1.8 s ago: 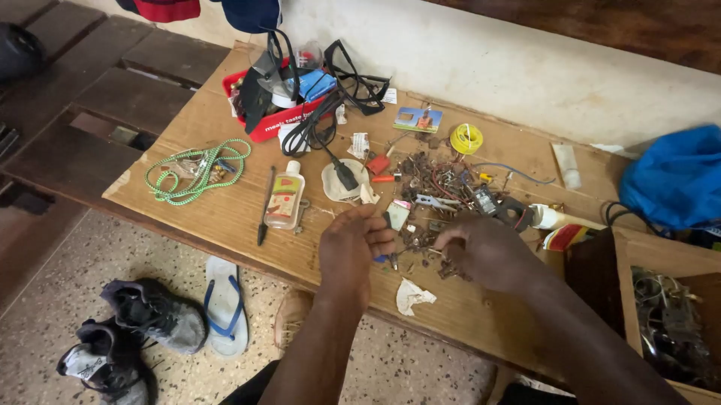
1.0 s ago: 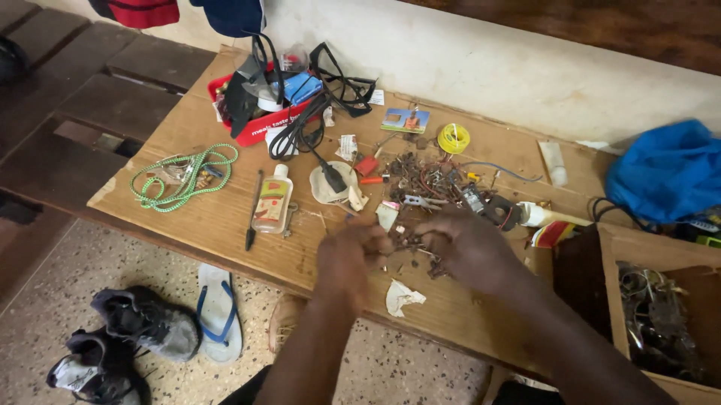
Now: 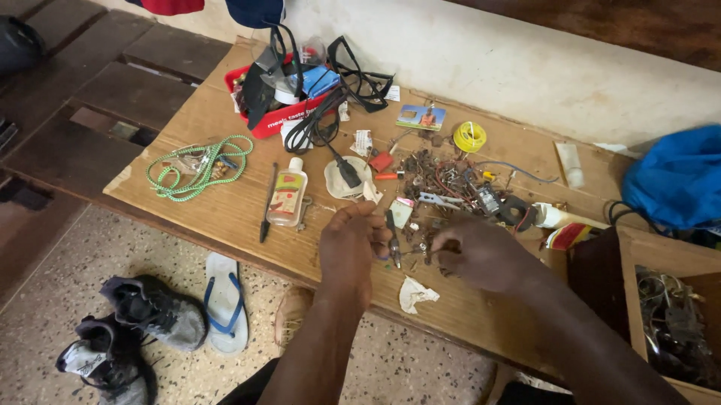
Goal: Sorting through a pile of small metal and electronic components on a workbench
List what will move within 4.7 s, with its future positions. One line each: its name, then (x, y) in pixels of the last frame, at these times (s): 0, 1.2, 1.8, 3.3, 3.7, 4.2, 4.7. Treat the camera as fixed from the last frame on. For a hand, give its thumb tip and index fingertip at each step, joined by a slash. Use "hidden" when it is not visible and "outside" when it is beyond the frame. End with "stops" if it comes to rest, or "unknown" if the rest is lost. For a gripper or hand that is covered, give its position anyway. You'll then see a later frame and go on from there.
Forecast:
small white plastic packet: (400, 213) (400, 213) (407, 212) (378, 236) (386, 237) stops
left hand: (363, 221)/(372, 206) (324, 213)/(319, 196) (320, 215)/(315, 196) (305, 212)/(304, 195) (310, 206)/(301, 190) (283, 201)/(285, 186) (275, 208)/(276, 190)
right hand: (442, 253)/(435, 253) (410, 233)/(397, 222) (419, 227)/(418, 220) (397, 232)/(395, 234) (430, 221)/(425, 215) (371, 280)/(379, 281) (316, 280)/(320, 261)

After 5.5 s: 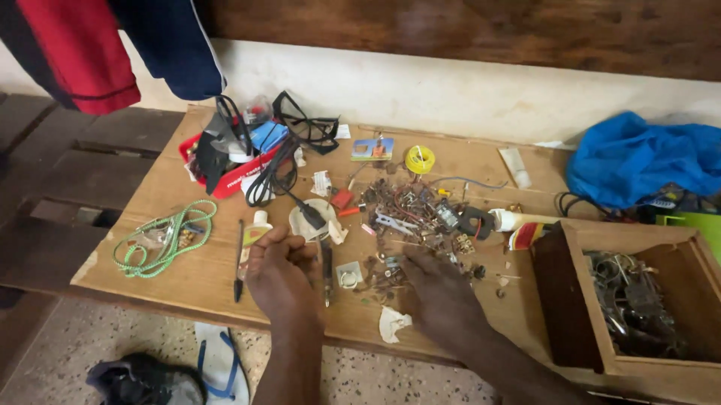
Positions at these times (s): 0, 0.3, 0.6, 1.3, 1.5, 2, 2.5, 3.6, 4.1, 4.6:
pile of small metal parts: (411, 219) (436, 227) (422, 224) stops
grey metal bracket: (394, 262) (374, 270) (388, 277) stops
left hand: (281, 244)/(279, 231) (296, 243)/(294, 229) (308, 239)/(309, 225) (321, 242)/(323, 225) (323, 243)/(324, 227) (324, 245)/(328, 229) (324, 246)/(326, 230) (350, 261)/(358, 246) (366, 269)/(374, 259) (365, 259)/(380, 267)
right hand: (411, 295)/(406, 259) (365, 329)/(373, 280) (410, 344)/(429, 294) (443, 296)/(438, 291) (419, 293)/(413, 291) (422, 288)/(416, 282) (424, 273)/(421, 265) (424, 283)/(427, 292) (421, 278)/(413, 266) (483, 251)/(468, 242)

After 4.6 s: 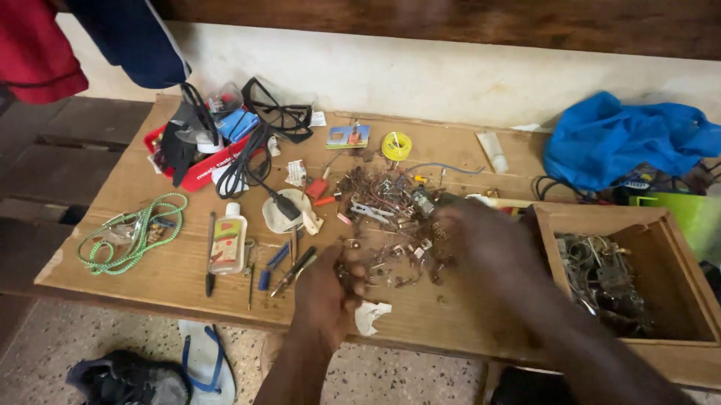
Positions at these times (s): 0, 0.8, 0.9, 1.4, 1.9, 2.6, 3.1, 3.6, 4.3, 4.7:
left hand: (334, 247)/(349, 254) (320, 238)/(340, 247) (318, 239)/(337, 246) (317, 240)/(334, 249) (320, 242)/(339, 250) (347, 248)/(364, 256) (326, 251)/(339, 258) (337, 266)/(354, 270) (310, 254)/(328, 257) (316, 255)/(334, 259)
right hand: (450, 234)/(436, 225) (427, 260)/(429, 264) (423, 266)/(433, 269) (457, 218)/(445, 214) (418, 260)/(418, 269) (398, 236)/(401, 253) (399, 254)/(404, 256) (355, 284)/(354, 273) (407, 255)/(400, 244) (403, 252)/(407, 240)

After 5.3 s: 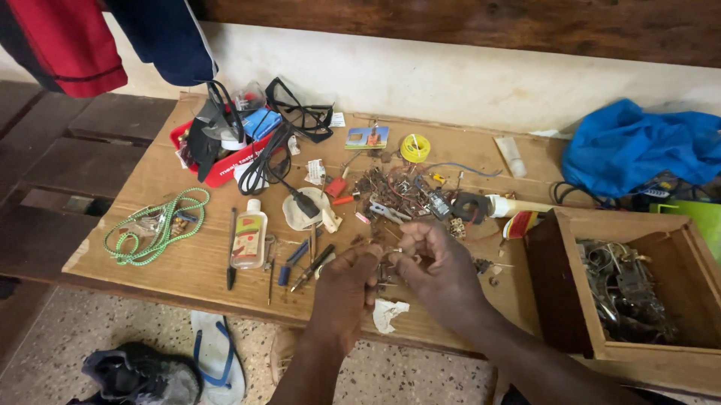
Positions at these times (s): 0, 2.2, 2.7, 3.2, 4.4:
left hand: (374, 256)/(381, 249) (412, 235)/(416, 222) (365, 240)/(370, 235) (341, 243)/(348, 231) (312, 241)/(320, 230)
right hand: (398, 264)/(403, 231) (392, 328)/(411, 270) (391, 318)/(413, 264) (392, 280)/(414, 237) (332, 308)/(340, 266)

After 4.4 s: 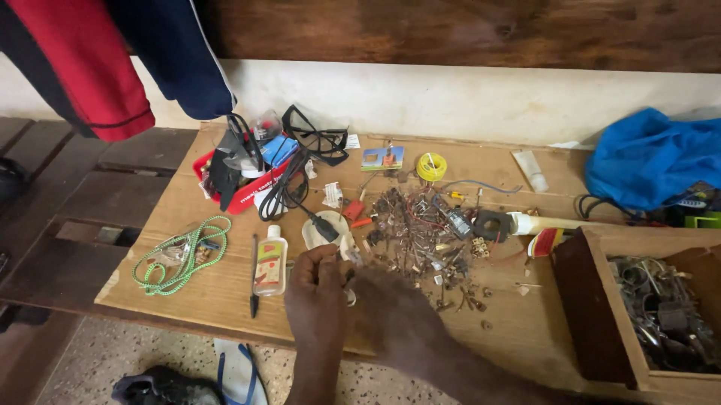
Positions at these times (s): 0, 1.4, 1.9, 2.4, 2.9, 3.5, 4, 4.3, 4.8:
pile of small metal parts: (422, 236) (422, 236) (422, 236) (422, 236) (422, 236) (422, 236) (409, 231) (405, 228) (403, 249)
left hand: (328, 265)/(335, 253) (327, 266)/(336, 256) (331, 266)/(339, 254) (364, 257)/(366, 245) (718, 344)/(697, 254) (407, 278)/(413, 279) (383, 287)/(386, 284) (378, 289)/(378, 291) (371, 274)/(373, 273)
right hand: (350, 331)/(356, 288) (397, 238)/(384, 227) (388, 251)/(388, 246) (399, 271)/(389, 260) (488, 314)/(482, 300) (595, 267)/(597, 258) (402, 250)/(412, 207) (403, 242)/(409, 230) (365, 197)/(366, 192)

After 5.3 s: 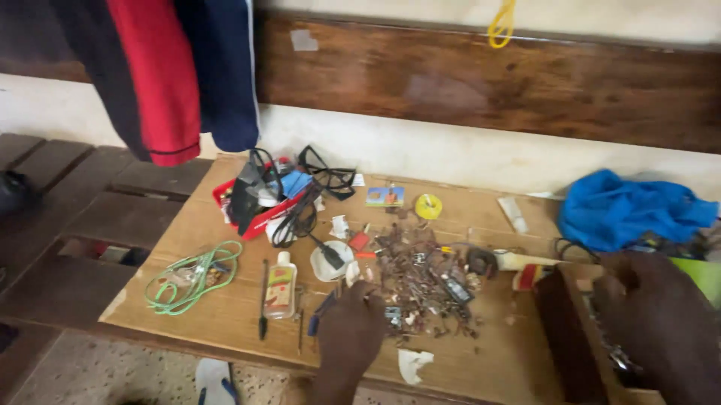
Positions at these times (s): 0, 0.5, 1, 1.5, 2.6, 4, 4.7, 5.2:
yellow solder spool: (428, 206) (420, 201) (420, 246) (467, 301) (633, 336) stops
pile of small metal parts: (419, 281) (419, 281) (419, 281) (419, 281) (389, 264) (408, 279) stops
black ring magnet: (481, 262) (481, 262) (481, 262) (481, 262) (415, 248) (424, 246) stops
small silver and black electronic module: (456, 289) (456, 289) (456, 289) (456, 289) (456, 289) (456, 289) (429, 287) (466, 260)
left hand: (373, 297)/(375, 299) (374, 296)/(374, 296) (380, 272)/(394, 294) (417, 290)/(440, 306) (398, 311)/(399, 300) (374, 305)/(377, 304) (358, 319)/(360, 320) (357, 323)/(359, 320)
right hand: (591, 280)/(597, 300) (428, 221)/(430, 213) (412, 271)/(424, 245) (471, 338)/(484, 304) (397, 325)/(400, 269) (596, 276)/(581, 259) (421, 299)/(419, 279) (468, 270)/(461, 266)

